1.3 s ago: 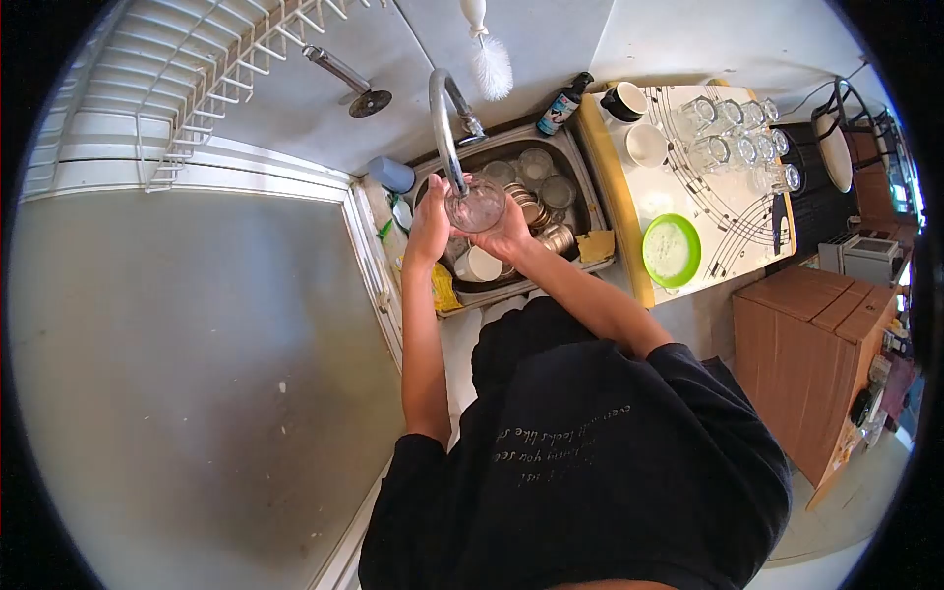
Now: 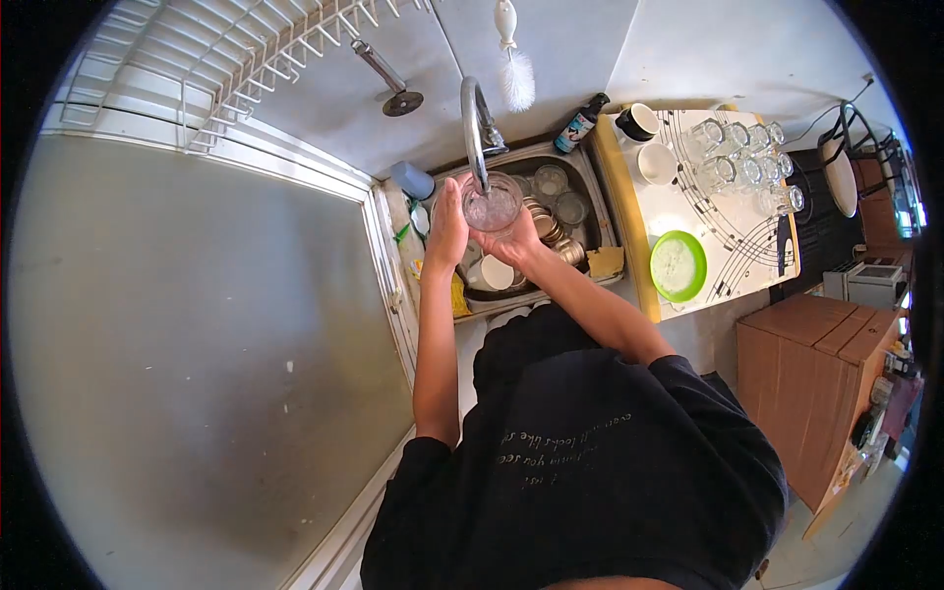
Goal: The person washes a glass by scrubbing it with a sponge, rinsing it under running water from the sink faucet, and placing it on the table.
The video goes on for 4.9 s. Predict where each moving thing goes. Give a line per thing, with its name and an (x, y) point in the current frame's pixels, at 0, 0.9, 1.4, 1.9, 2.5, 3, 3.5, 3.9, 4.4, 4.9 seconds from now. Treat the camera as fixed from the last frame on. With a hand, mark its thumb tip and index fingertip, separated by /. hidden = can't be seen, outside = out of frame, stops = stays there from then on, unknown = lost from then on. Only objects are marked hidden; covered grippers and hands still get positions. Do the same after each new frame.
clear drinking glass: (491, 204) (480, 229) (493, 214) (512, 205) (465, 233) (493, 207) (495, 219) (514, 220) (577, 208) (785, 220)
left hand: (446, 179)/(479, 173) (464, 212)/(491, 201) (466, 192)/(477, 190) (505, 205)/(494, 169) (434, 222)/(464, 214) (452, 197)/(475, 192) (448, 209)/(469, 197) (463, 246)/(482, 251) (475, 252)/(491, 255) (502, 251)/(515, 257)
right hand: (511, 194)/(471, 184) (474, 211)/(478, 188) (520, 195)/(516, 186) (546, 189)/(538, 187) (455, 206)/(457, 195) (513, 193)/(494, 189) (520, 187)/(498, 195) (515, 218)/(535, 190) (566, 223)/(579, 187) (771, 218)/(791, 220)

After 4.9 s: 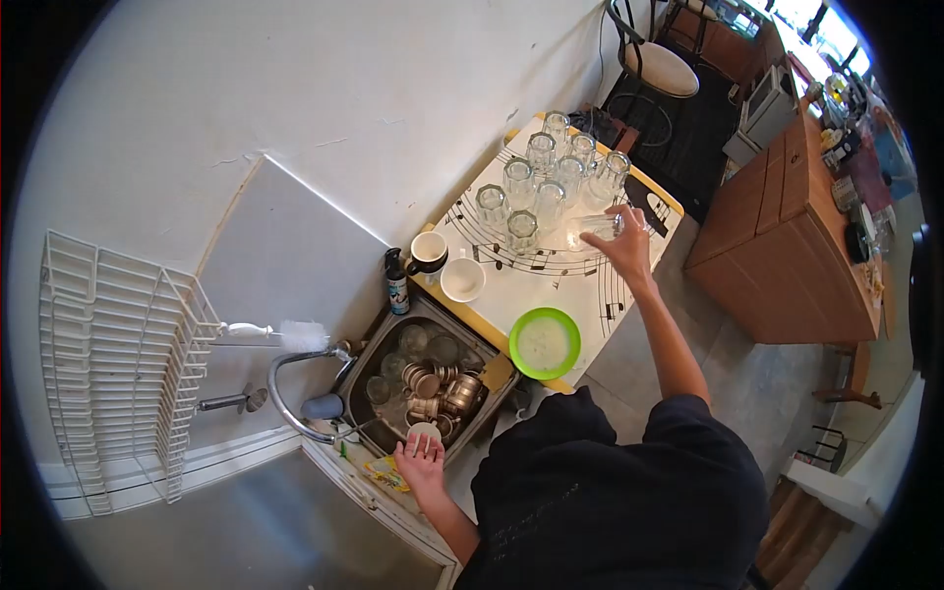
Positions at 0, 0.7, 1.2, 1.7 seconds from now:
clear drinking glass: (593, 230) (587, 203) (579, 208) (579, 208)
left hand: (395, 441)/(413, 434) (440, 458)/(450, 451) (463, 430)/(464, 428) (455, 363)/(425, 347)
right hand: (585, 235)/(608, 212) (583, 211)/(587, 184) (582, 208)/(585, 174) (551, 323)/(532, 295)

